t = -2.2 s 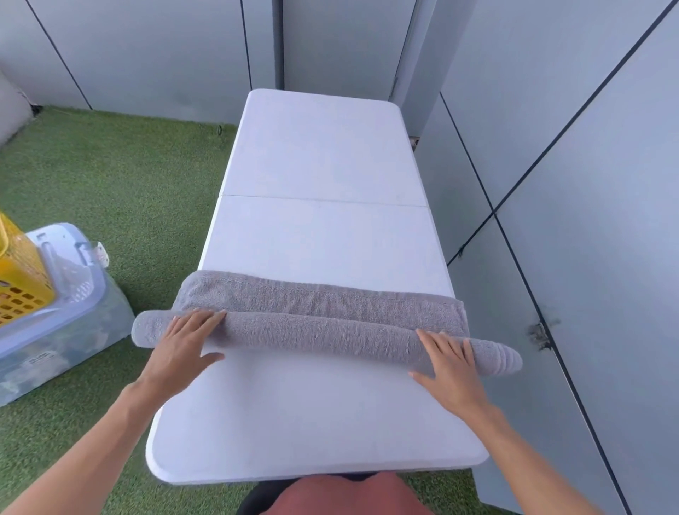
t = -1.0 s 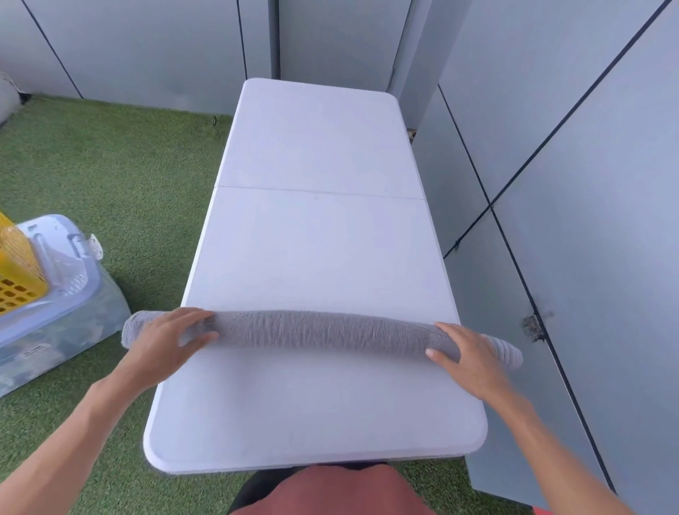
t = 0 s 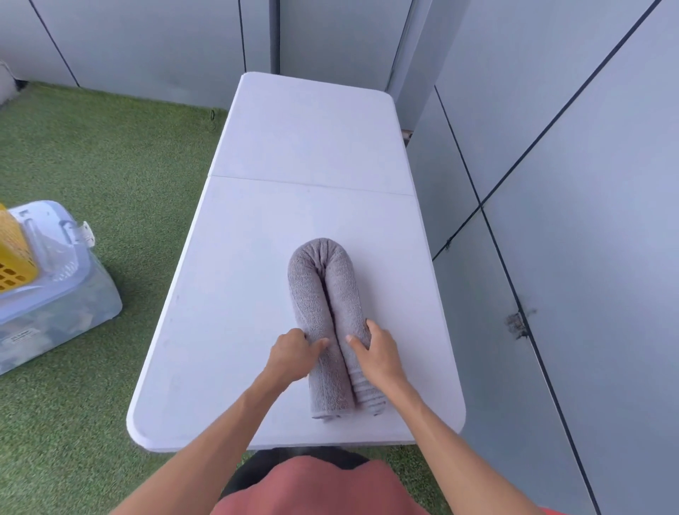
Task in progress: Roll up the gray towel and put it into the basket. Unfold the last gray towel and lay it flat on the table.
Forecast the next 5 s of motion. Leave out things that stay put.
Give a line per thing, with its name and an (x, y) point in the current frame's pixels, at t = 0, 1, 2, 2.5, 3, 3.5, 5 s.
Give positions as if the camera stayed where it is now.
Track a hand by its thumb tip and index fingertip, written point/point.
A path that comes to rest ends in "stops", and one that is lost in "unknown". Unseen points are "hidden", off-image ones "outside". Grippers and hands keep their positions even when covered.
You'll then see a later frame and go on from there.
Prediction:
gray towel: (327, 313) (223, 306) outside outside outside stops
left hand: (327, 338)/(308, 354) (176, 342)/(169, 338) outside outside outside outside outside
right hand: (347, 337)/(361, 324) (228, 361)/(260, 307) outside outside outside outside unknown

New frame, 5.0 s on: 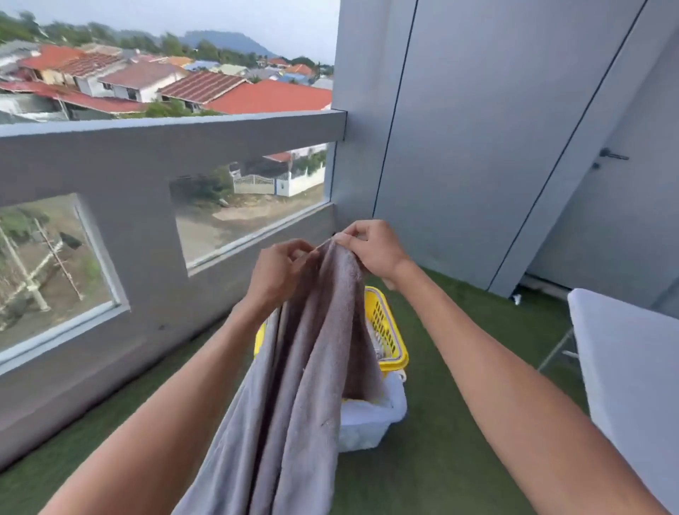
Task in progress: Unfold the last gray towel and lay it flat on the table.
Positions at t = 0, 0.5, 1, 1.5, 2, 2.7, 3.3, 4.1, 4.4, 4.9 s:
gray towel: (302, 388) (506, 402) (576, 321) (566, 276) (536, 244) (602, 231) (563, 207) (578, 196) (586, 203) (585, 199)
left hand: (318, 253)/(315, 260) (560, 314)/(530, 311) (609, 244)/(601, 251) (559, 241)/(543, 249) (580, 195)/(574, 204) (599, 201)/(592, 212) (594, 181)/(588, 188) (600, 176)/(589, 181) (584, 187)/(573, 191) (612, 178)/(603, 181)
right hand: (335, 238)/(341, 248) (544, 249)/(542, 257) (602, 264)/(597, 251) (602, 219)/(605, 222) (565, 215)/(565, 218) (619, 196)/(619, 196) (599, 186)/(597, 189) (607, 180)/(609, 181) (636, 183)/(639, 184) (614, 181)/(615, 183)

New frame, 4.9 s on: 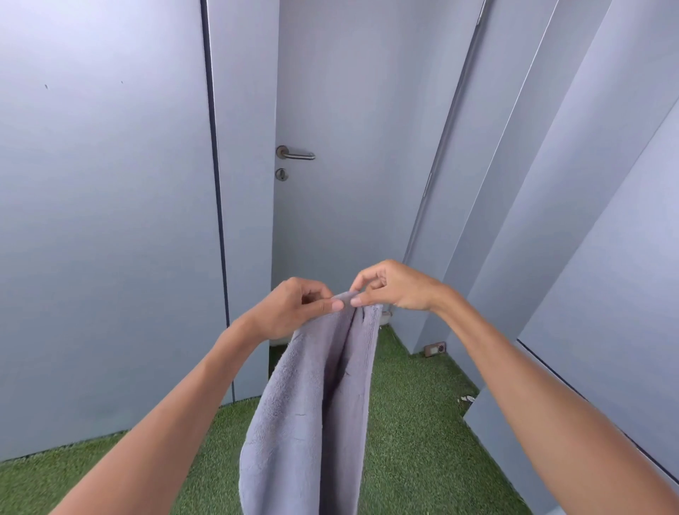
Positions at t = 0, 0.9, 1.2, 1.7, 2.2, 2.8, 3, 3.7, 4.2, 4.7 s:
gray towel: (313, 419) outside outside outside outside outside outside outside hidden hidden
left hand: (344, 305)/(327, 316) (334, 426)/(321, 448) outside outside outside outside outside unknown
right hand: (350, 301)/(353, 299) (491, 453)/(485, 440) outside (628, 468)/(615, 460) outside outside outside outside unknown

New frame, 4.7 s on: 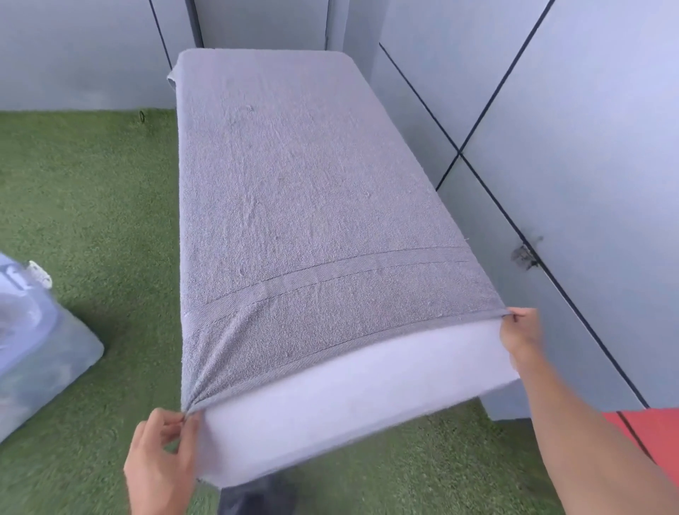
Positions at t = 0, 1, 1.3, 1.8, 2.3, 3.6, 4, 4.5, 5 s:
gray towel: (302, 196) (333, 173) (328, 171) stops
left hand: (201, 420)/(190, 429) (244, 416)/(254, 408) (224, 413)/(240, 400) (219, 440)/(230, 419) (208, 447)/(223, 405) (212, 399)/(223, 390) (221, 449)/(226, 406) (198, 429)/(216, 402) (195, 415)/(206, 404)
right hand: (509, 320)/(505, 316) (502, 331)/(494, 331) (501, 327)/(498, 328) (494, 346)/(490, 334) (502, 329)/(497, 331) (503, 324)/(503, 321) (510, 338)/(497, 326) (519, 332)/(505, 326) (506, 321)/(506, 319)

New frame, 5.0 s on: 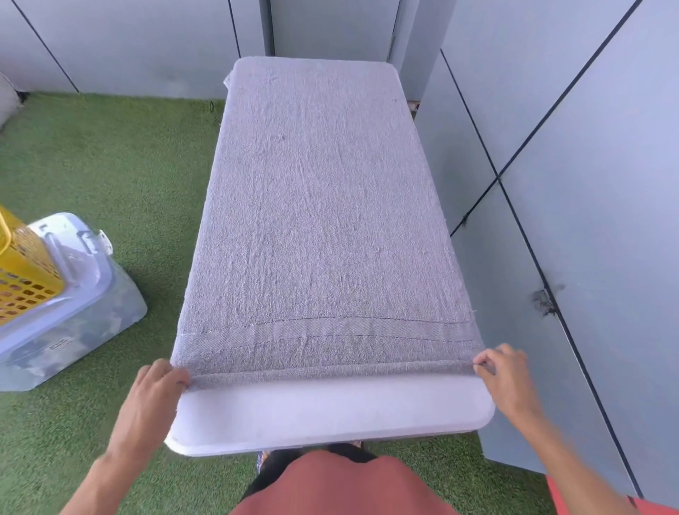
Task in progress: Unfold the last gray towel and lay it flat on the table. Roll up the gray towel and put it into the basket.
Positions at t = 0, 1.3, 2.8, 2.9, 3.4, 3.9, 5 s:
left hand: (171, 395)/(181, 388) (179, 389)/(190, 382) (189, 377)/(190, 372) (183, 377)/(188, 373) (182, 381)/(195, 366) (188, 362)/(193, 362) (176, 390)/(191, 367)
right hand: (477, 372)/(476, 370) (479, 371)/(471, 369) (474, 359)/(467, 353) (476, 364)/(468, 358) (478, 363)/(465, 351) (472, 352)/(466, 346) (467, 364)/(466, 351)

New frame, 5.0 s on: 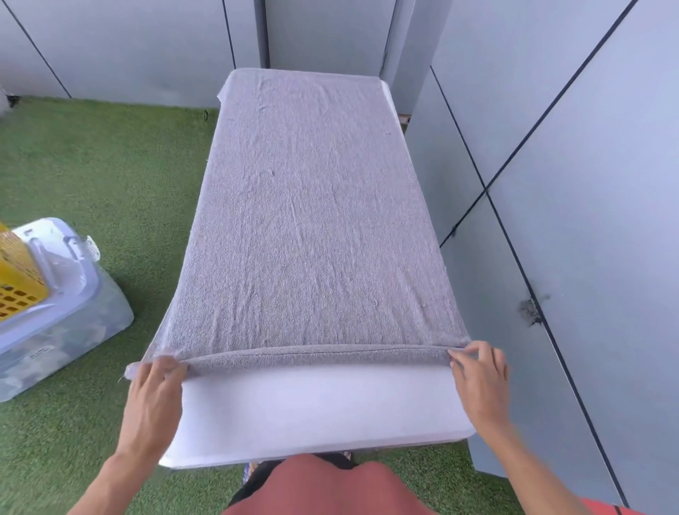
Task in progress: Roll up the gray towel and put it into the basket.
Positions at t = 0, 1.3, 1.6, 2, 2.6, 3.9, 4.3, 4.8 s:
gray towel: (310, 210) (310, 212) (310, 214) (310, 210) (310, 213) (296, 221) (320, 227) (380, 214)
left hand: (161, 400)/(177, 376) (174, 385)/(187, 360) (172, 376)/(182, 363) (170, 364)/(179, 353) (167, 370)/(178, 371) (246, 368)/(233, 339) (373, 340)/(364, 330) (479, 299)/(460, 296)
right hand: (456, 373)/(454, 360) (446, 366)/(443, 347) (452, 365)/(442, 348) (448, 354)/(447, 347) (464, 358)/(447, 353) (400, 371)/(419, 340) (446, 336)/(442, 326) (508, 283)/(495, 277)

